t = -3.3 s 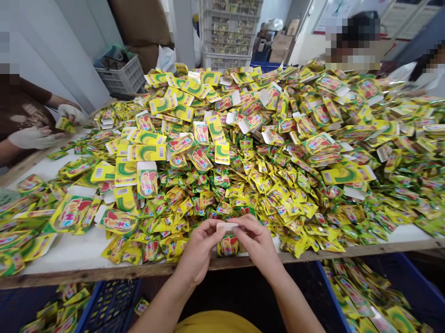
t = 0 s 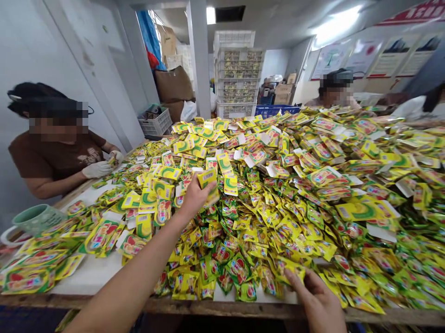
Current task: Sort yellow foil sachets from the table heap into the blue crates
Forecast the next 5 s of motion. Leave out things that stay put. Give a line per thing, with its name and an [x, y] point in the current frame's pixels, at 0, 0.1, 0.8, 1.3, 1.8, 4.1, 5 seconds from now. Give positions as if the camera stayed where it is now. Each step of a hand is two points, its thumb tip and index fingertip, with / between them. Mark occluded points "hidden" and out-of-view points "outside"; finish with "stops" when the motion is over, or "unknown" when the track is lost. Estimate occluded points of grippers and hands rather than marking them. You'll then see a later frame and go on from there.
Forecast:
yellow foil sachet: [290, 270] [293, 268] [286, 262] [248, 281] hidden hidden hidden
small yellow printed carton: [209, 188] [216, 198] [241, 269] [239, 278] [224, 274] hidden hidden
small yellow printed carton: [192, 202] [192, 202] [192, 202] [192, 202] [192, 202] [192, 202] [214, 274]
green and yellow foil sachet: hidden hidden hidden hidden hidden [273, 287] [259, 253]
left hand: [215, 184]/[213, 177] [219, 190]/[217, 185] [243, 281]/[240, 270] [245, 292]/[245, 280] [232, 282]/[229, 264] outside/[152, 327] [216, 259]/[221, 231]
right hand: [286, 271]/[287, 269] [286, 266]/[286, 262] [277, 266]/[276, 253] [254, 281]/[240, 276] [225, 289]/[228, 281] [275, 284]/[263, 271] [255, 255]/[257, 248]

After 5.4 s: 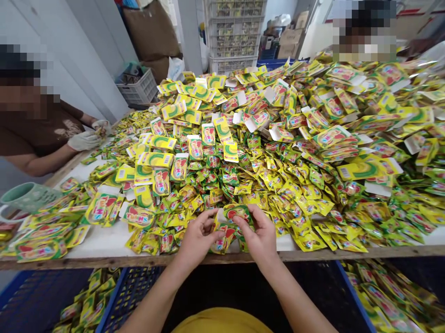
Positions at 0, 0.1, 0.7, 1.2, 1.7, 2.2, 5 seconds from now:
green and yellow foil sachet: [236, 214] [233, 215] [228, 227] hidden hidden hidden hidden
small yellow printed carton: [179, 166] [179, 166] [179, 166] [179, 166] [179, 166] [179, 166] [174, 156]
left hand: [226, 233]/[222, 212] [226, 231]/[223, 215] [226, 237]/[227, 223] [227, 241]/[228, 228] [220, 231]/[224, 221] [221, 227]/[224, 223] [191, 169]/[175, 150]
right hand: [237, 216]/[237, 212] [236, 216]/[236, 211] [236, 230]/[225, 226] [232, 233]/[224, 236] [229, 228]/[224, 227] [229, 226]/[226, 223] unknown

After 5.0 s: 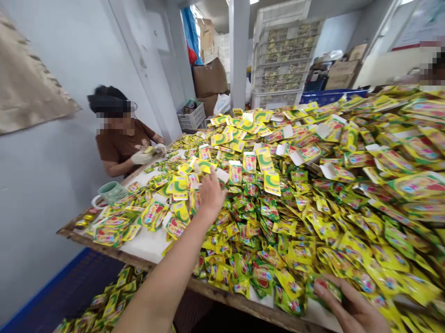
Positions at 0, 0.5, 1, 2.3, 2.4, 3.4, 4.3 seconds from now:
small yellow printed carton: [217, 178] [284, 278] [268, 278] [276, 282] [274, 280] [274, 288] hidden
left hand: [231, 193]/[219, 173] [285, 284]/[281, 243] [276, 283]/[273, 273] [274, 270]/[274, 265] [270, 271]/[267, 268] [272, 284]/[278, 279] unknown

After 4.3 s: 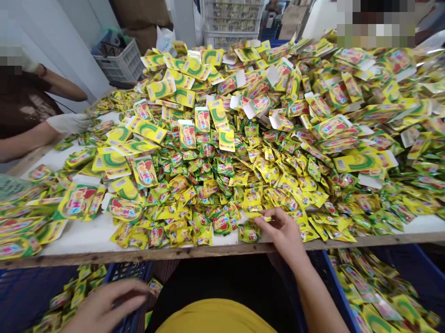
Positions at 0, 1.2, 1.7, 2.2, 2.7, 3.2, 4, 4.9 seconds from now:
yellow foil sachet: [256, 217] [237, 218] [249, 222] [257, 221] [265, 209] [254, 214] [237, 217] hidden
small yellow printed carton: [145, 171] [145, 171] [145, 171] [189, 195] [242, 225] [239, 228] [234, 225] [237, 230]
right hand: [255, 219]/[265, 220] [236, 221]/[240, 222] [245, 230]/[246, 225] [249, 222]/[250, 214] [265, 213]/[265, 203] [256, 216]/[247, 214] [242, 218]/[234, 216] [249, 221]/[242, 216]

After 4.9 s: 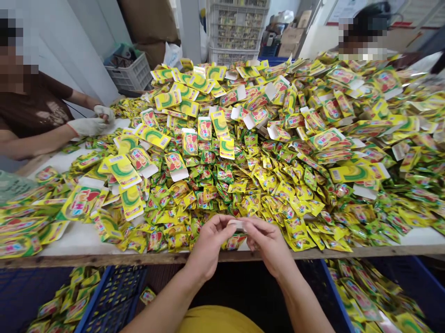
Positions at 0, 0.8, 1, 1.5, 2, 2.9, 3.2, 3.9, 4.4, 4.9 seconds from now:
small yellow printed carton: [235, 235] [244, 236] [244, 235] [247, 233] hidden hidden hidden hidden hidden hidden
yellow foil sachet: hidden hidden hidden hidden [260, 230] [228, 233] [222, 233] [227, 226] [238, 233] [248, 241]
left hand: [238, 228]/[240, 223] [243, 230]/[249, 226] [246, 227]/[249, 225] [244, 234]/[251, 224] [105, 315]/[110, 310] [215, 230]/[222, 224] [210, 226]/[213, 227] [215, 229]/[206, 213] [109, 216]/[101, 225] [135, 221]/[128, 215]
right hand: [247, 225]/[240, 221] [249, 230]/[247, 224] [249, 227]/[248, 223] [276, 235]/[272, 228] [255, 239]/[262, 235] [224, 231]/[226, 228] [218, 229]/[222, 227] [232, 236]/[216, 227] unknown

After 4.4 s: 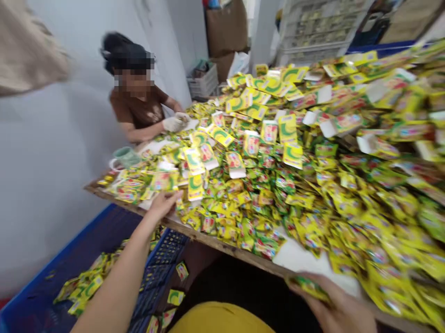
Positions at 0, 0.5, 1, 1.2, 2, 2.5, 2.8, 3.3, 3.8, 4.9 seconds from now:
yellow foil sachet: [294, 256] [308, 271] [350, 248] [320, 248] hidden hidden hidden hidden hidden hidden
small yellow printed carton: hidden hidden [283, 240] [291, 244] [309, 261] [307, 259] [304, 258] [305, 261] [303, 258] hidden
left hand: [181, 195]/[174, 201] [198, 206]/[192, 199] [279, 247]/[275, 223] [295, 250]/[294, 230] [305, 255]/[314, 253] [308, 250]/[311, 241] [308, 249]/[310, 248] [311, 254]/[321, 257] [310, 251]/[317, 251] unknown

